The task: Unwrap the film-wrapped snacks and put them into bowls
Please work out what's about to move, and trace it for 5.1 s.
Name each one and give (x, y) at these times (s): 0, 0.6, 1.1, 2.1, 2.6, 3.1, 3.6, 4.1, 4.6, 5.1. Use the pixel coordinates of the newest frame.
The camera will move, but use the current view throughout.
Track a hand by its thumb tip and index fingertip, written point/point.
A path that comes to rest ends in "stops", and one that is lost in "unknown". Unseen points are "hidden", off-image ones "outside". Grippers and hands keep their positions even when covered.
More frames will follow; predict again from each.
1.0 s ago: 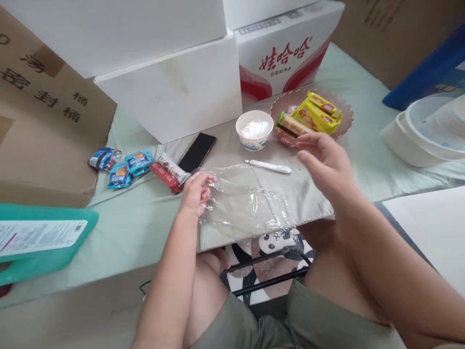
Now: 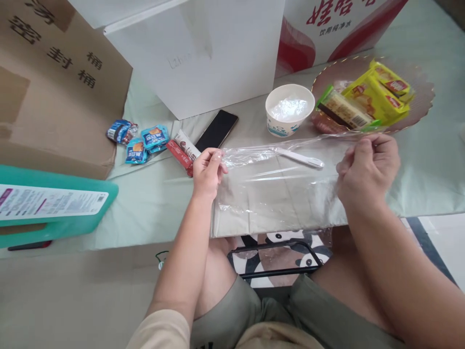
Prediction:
clear plastic film: (278, 182) (263, 183) (273, 184) (275, 177) (270, 188) (265, 192) (270, 172) (276, 202) (266, 192) (269, 173)
left hand: (223, 149)/(222, 157) (214, 151)/(208, 155) (231, 160)/(228, 159) (221, 160)/(220, 163) (231, 182)/(235, 162) (233, 172)/(241, 152) (263, 175)/(257, 172) (254, 178)/(252, 181) (255, 182)/(249, 160) (258, 177)/(252, 170)
right hand: (357, 136)/(363, 143) (309, 165)/(316, 163) (328, 152)/(337, 155) (342, 152)/(334, 151) (341, 154)/(347, 139) (267, 193)/(269, 192) (280, 167)/(279, 166) (286, 175)/(287, 181) (278, 173)/(281, 147) (276, 169)/(283, 167)

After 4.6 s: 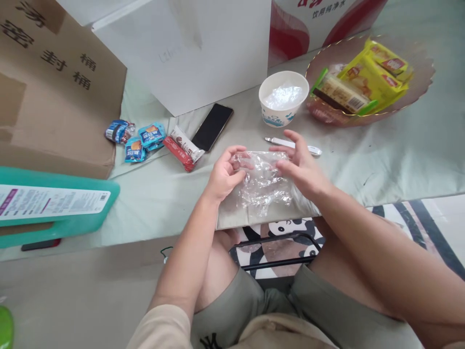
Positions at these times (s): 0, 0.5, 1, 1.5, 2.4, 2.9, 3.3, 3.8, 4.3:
clear plastic film: (262, 182) (264, 163) (255, 168) (256, 170) (265, 163) (268, 167) (265, 172) (272, 171) (291, 80)
left hand: (250, 173)/(243, 151) (252, 167)/(248, 161) (246, 163)/(240, 159) (235, 157)/(236, 164) (263, 163)/(267, 149) (265, 163)/(259, 150) (269, 170)/(260, 170) (277, 165)/(263, 170) (286, 83)/(288, 75)
right hand: (273, 162)/(276, 136) (270, 158)/(278, 156) (267, 165)/(272, 163) (281, 157)/(279, 165) (264, 169)/(261, 173) (265, 166)/(273, 147) (265, 171)/(269, 155) (283, 144)/(281, 166) (293, 143)/(289, 155)

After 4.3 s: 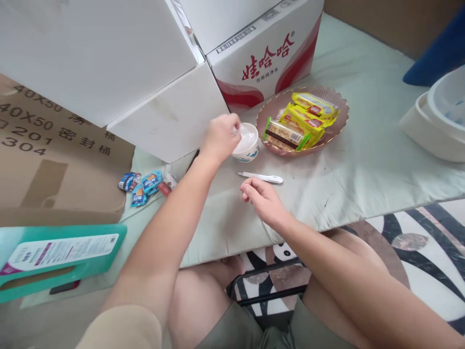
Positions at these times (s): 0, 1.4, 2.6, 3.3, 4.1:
clear plastic film: (240, 135) (239, 146) stops
red and white snack bars: (167, 183) hidden (197, 194) (204, 193) (216, 202)
clear plastic film: (169, 181) hidden (196, 190) (201, 192) (208, 202)
white utility knife: (262, 177) (262, 177) (209, 199) (248, 182) (252, 189)
right hand: (241, 187)/(243, 195) (219, 211)/(226, 216) (213, 205)/(218, 211) (253, 186)/(255, 183) (234, 197)/(229, 200)

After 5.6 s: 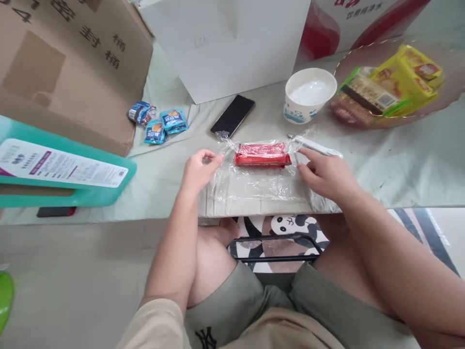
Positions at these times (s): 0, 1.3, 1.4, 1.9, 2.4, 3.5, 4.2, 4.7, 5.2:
red and white snack bars: (262, 155) (283, 148) (290, 144) (424, 119) outside (372, 95) (389, 87) (381, 88) (389, 84)
clear plastic film: (258, 176) (249, 168) (250, 169) (267, 161) (263, 155) (260, 154) (261, 154) (261, 157) (249, 162)
left hand: (223, 157)/(217, 163) (220, 141)/(220, 149) (217, 140)/(216, 150) (217, 142)/(212, 149) (219, 140)/(216, 143) (221, 141)/(218, 144) (217, 141)/(215, 145) (217, 141)/(215, 143) (213, 142)/(212, 145)
right hand: (299, 166)/(294, 153) (264, 159)/(271, 149) (272, 151)/(277, 145) (395, 117)/(381, 116) (426, 28)/(455, 23) (357, 86)/(376, 63) (407, 107)/(416, 94) (398, 111)/(406, 109) (345, 129)/(347, 124)

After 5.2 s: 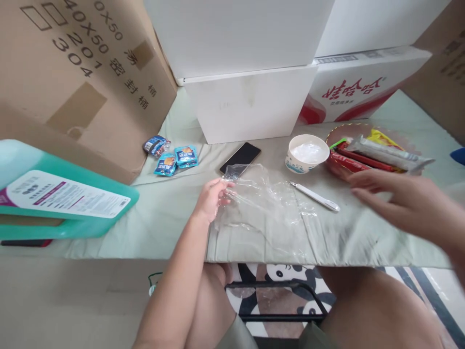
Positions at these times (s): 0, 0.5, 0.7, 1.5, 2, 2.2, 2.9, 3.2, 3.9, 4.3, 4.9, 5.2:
clear plastic film: (260, 207) (245, 206) (250, 207) (252, 206) (263, 193) (265, 197) (263, 204) (261, 206) (260, 208) (261, 205) (262, 206) (261, 209)
left hand: (229, 185)/(227, 186) (213, 194)/(208, 195) (213, 194)/(207, 197) (198, 187)/(192, 184) (234, 214)/(245, 206) (226, 204)/(231, 200) (223, 191)/(223, 195) (222, 200)/(220, 204) (220, 203)/(217, 209) (221, 198)/(218, 198) (224, 203)/(221, 191) (228, 210)/(216, 212)
right hand: (346, 189)/(346, 184) (288, 202)/(283, 192) (292, 201)/(288, 189) (277, 244)/(268, 246) (308, 202)/(305, 203) (298, 215)/(301, 195) (303, 191)/(300, 198) (302, 191)/(300, 198) (303, 191)/(299, 194) (304, 193)/(305, 180) (258, 245)/(251, 221) (265, 230)/(254, 217)

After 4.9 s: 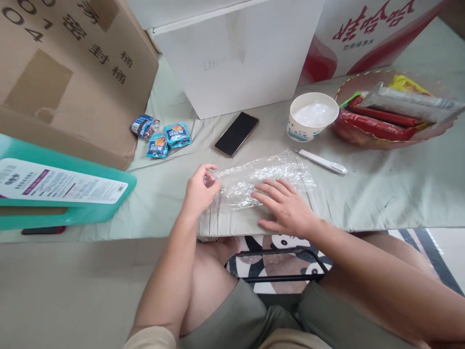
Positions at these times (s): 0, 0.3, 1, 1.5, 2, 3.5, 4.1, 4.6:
clear plastic film: (260, 180) (257, 183) (286, 222) (294, 190) (286, 174) (272, 179) (253, 246) (284, 177)
left hand: (219, 181)/(216, 169) (222, 186)/(209, 189) (270, 210)/(272, 200) (281, 206)/(278, 208) (266, 175)/(264, 180) (256, 176)/(254, 165) (233, 156)/(239, 165) (283, 178)/(276, 179)
right hand: (257, 219)/(249, 196) (263, 203)/(252, 192) (295, 220)/(288, 219) (305, 199)/(303, 202) (308, 172)/(317, 150) (283, 181)/(278, 170) (264, 243)/(261, 245) (288, 177)/(280, 183)

